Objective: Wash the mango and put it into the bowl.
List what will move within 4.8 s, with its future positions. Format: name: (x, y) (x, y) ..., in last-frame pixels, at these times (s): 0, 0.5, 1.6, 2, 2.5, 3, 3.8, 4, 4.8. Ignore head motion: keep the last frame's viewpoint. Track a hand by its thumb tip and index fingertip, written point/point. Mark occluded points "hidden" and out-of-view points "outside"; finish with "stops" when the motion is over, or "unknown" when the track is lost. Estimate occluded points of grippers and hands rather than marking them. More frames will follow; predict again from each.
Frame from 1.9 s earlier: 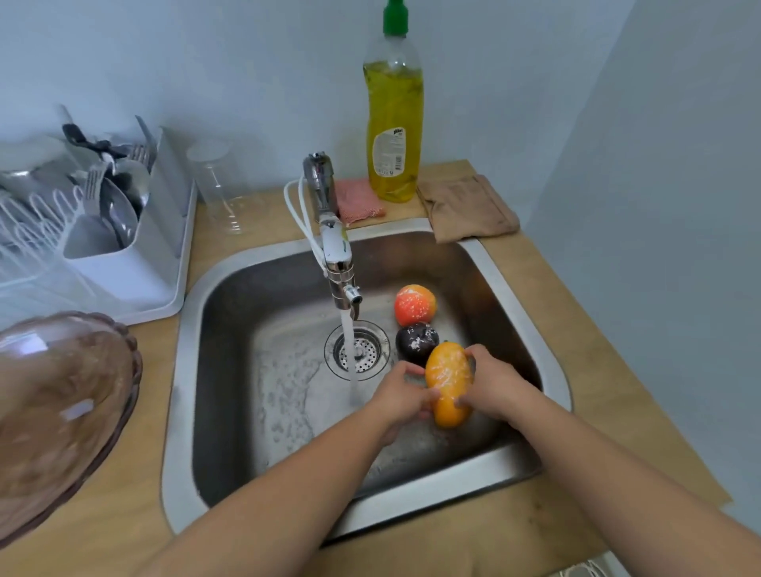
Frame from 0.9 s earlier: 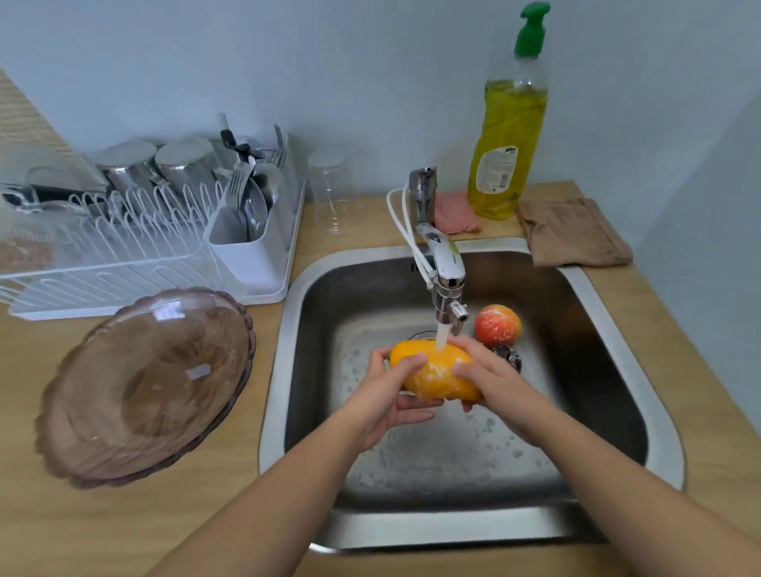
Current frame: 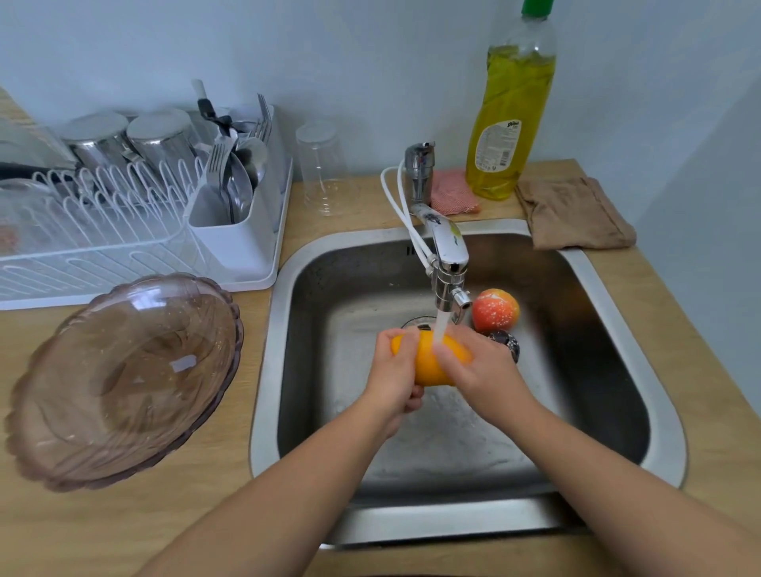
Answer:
yellow-orange mango: (432, 358) (439, 362) (441, 367) (442, 366) (429, 357) (446, 359) (450, 356) (448, 356) (455, 361)
left hand: (415, 329)/(417, 335) (429, 327)/(424, 323) (437, 339)/(434, 328) (433, 341)/(435, 332) (410, 318)/(420, 325) (427, 326)/(442, 328) (444, 342)/(436, 326) (434, 333)/(438, 322) (439, 349)/(443, 328)
right hand: (436, 344)/(431, 338) (444, 333)/(444, 357) (457, 332)/(447, 356) (456, 329)/(447, 348) (434, 351)/(427, 333) (447, 346)/(441, 324) (469, 324)/(455, 324) (449, 339)/(445, 328) (465, 328)/(460, 328)

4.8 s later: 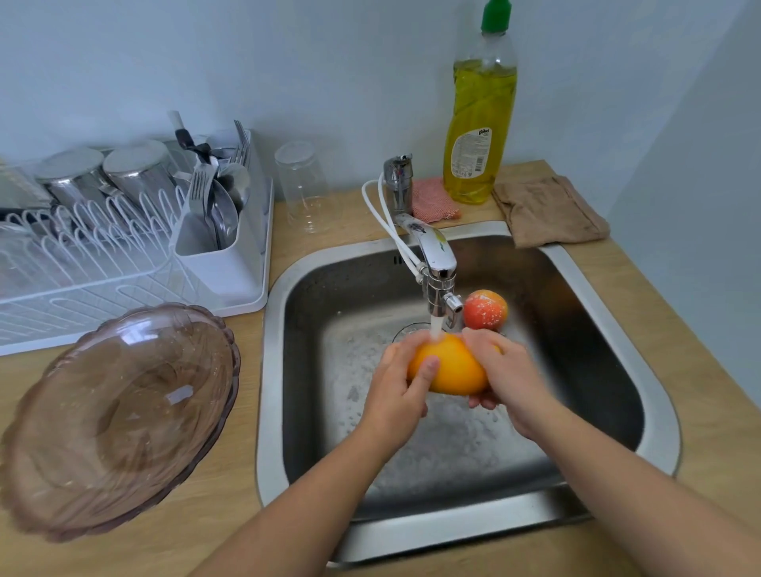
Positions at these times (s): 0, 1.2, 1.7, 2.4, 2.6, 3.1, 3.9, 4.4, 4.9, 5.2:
left hand: (435, 353)/(438, 333) (439, 348)/(435, 342) (445, 360)/(432, 334) (421, 330)/(433, 334) (460, 375)/(448, 340) (459, 366)/(439, 340) (429, 336)/(438, 333) (412, 334)/(434, 337) (412, 342)/(422, 353) (442, 353)/(434, 332)
right hand: (459, 331)/(454, 332) (454, 334)/(444, 353) (470, 332)/(452, 337) (457, 337)/(443, 333) (465, 334)/(451, 340) (467, 337)/(448, 340) (464, 332)/(453, 332) (445, 350)/(441, 331) (433, 366)/(433, 341) (471, 327)/(459, 346)

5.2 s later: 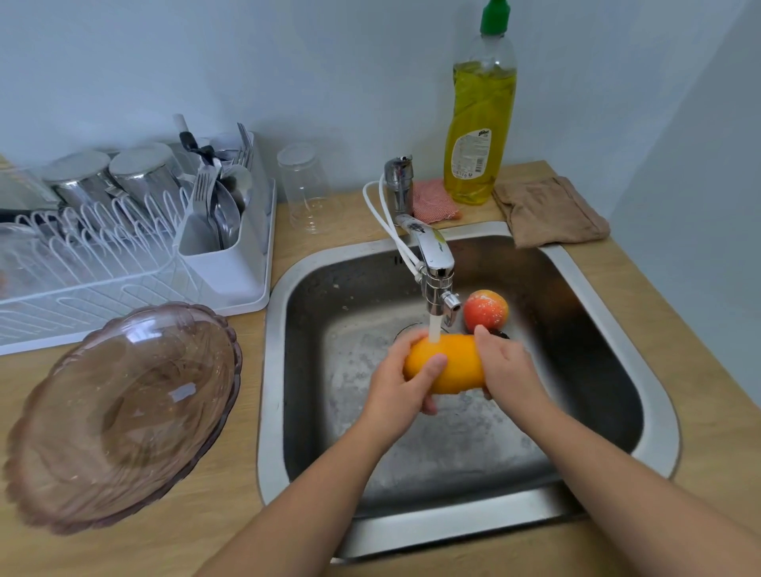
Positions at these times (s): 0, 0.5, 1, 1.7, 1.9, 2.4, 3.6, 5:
yellow-orange mango: (448, 364) (454, 367) (446, 358) (427, 366) (434, 374) (445, 374) (437, 373) (433, 370)
left hand: (441, 351)/(433, 332) (444, 347)/(436, 328) (451, 360)/(437, 327) (412, 335)/(411, 331) (421, 338)/(420, 327) (426, 339)/(420, 328) (437, 374)/(421, 316) (432, 376)/(427, 331)
right hand: (470, 326)/(458, 345) (466, 337)/(450, 341) (470, 326)/(450, 329) (441, 361)/(433, 351) (432, 368)/(430, 337) (466, 341)/(449, 360) (439, 385)/(448, 327) (437, 404)/(434, 339)

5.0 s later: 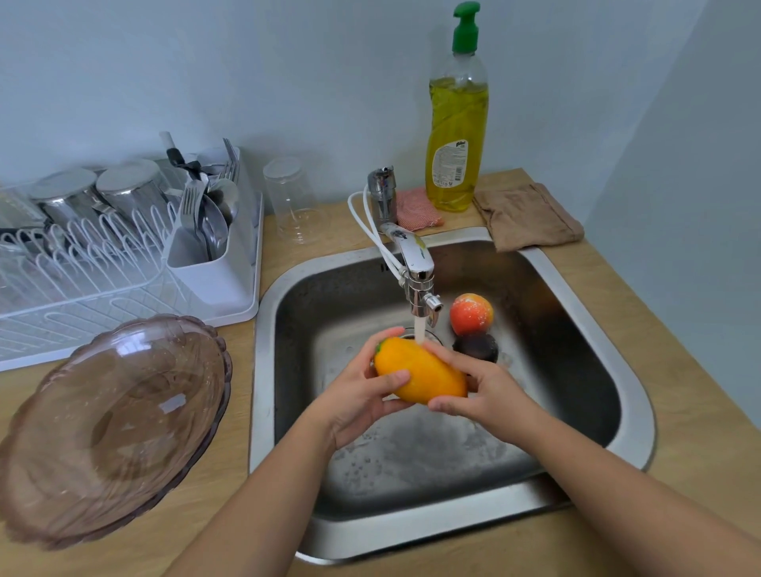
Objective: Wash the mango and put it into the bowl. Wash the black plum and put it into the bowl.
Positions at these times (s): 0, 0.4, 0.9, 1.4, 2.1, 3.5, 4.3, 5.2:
yellow-orange mango: (420, 371) (424, 377) (427, 374) (406, 375) (341, 366) (76, 395) (107, 409) (107, 409)
left hand: (419, 376)/(413, 334) (421, 374)/(414, 339) (403, 352)/(409, 339) (411, 384)/(386, 337) (351, 385)/(316, 322) (54, 391)/(51, 375) (89, 392)/(84, 372) (473, 362)/(464, 331)
right hand: (425, 404)/(420, 341) (435, 393)/(430, 347) (426, 391)/(425, 342) (425, 399)/(421, 347) (350, 406)/(352, 332) (87, 441)/(80, 352) (157, 419)/(142, 368) (484, 365)/(494, 330)

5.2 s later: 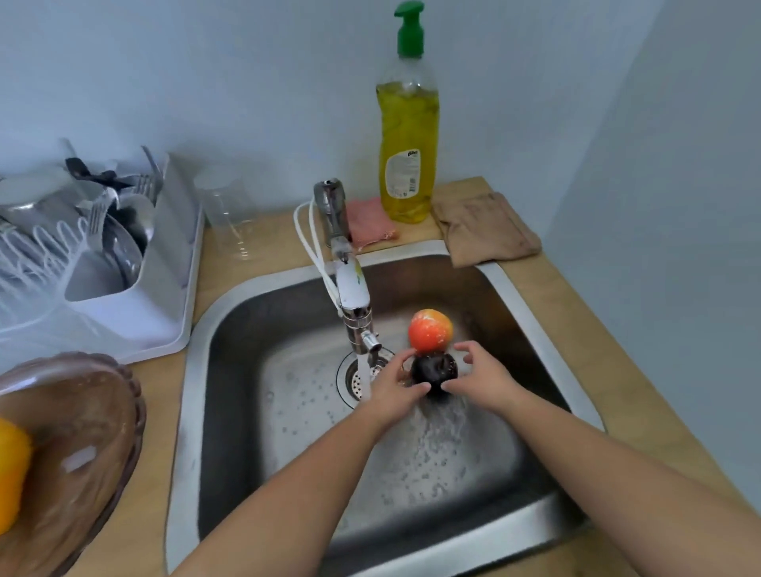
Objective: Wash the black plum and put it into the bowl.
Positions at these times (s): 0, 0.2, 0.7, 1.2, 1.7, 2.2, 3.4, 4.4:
black plum: (434, 371) (437, 372) (426, 388) (368, 395) (380, 397) (375, 394) (374, 397) (364, 392)
left hand: (430, 386)/(421, 351) (430, 384)/(424, 353) (413, 394)/(409, 365) (361, 401)/(353, 368) (382, 395)/(381, 362) (369, 362)/(380, 362) (381, 387)/(376, 363) (350, 362)/(371, 385)
right hand: (441, 388)/(453, 349) (441, 392)/(450, 357) (427, 414)/(439, 365) (377, 370)/(364, 363) (395, 356)/(382, 386) (383, 359)/(374, 374) (392, 355)/(366, 365) (357, 392)/(357, 369)

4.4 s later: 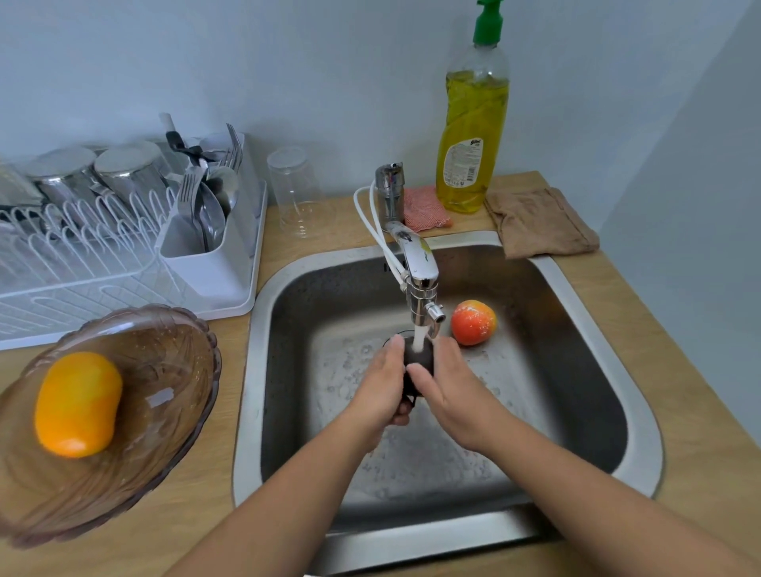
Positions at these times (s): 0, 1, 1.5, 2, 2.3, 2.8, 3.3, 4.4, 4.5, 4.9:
black plum: (416, 365) (433, 379) (434, 373) (432, 383) (439, 385) (433, 377) (426, 385) (392, 392) (383, 395) (338, 367)
left hand: (402, 337)/(420, 362) (435, 360)/(434, 343) (412, 355)/(428, 350) (419, 347)/(430, 355) (431, 379)/(448, 350) (427, 368)/(435, 351) (418, 366)/(424, 364) (395, 415)/(379, 370) (389, 422)/(370, 373) (343, 403)/(321, 339)
right hand: (409, 365)/(409, 345) (444, 344)/(421, 366) (439, 355)/(426, 342) (434, 371)/(417, 355) (452, 349)/(429, 358) (447, 357)/(423, 346) (430, 369)/(411, 350) (403, 425)/(396, 366) (391, 423)/(389, 364) (345, 400)/(348, 332)

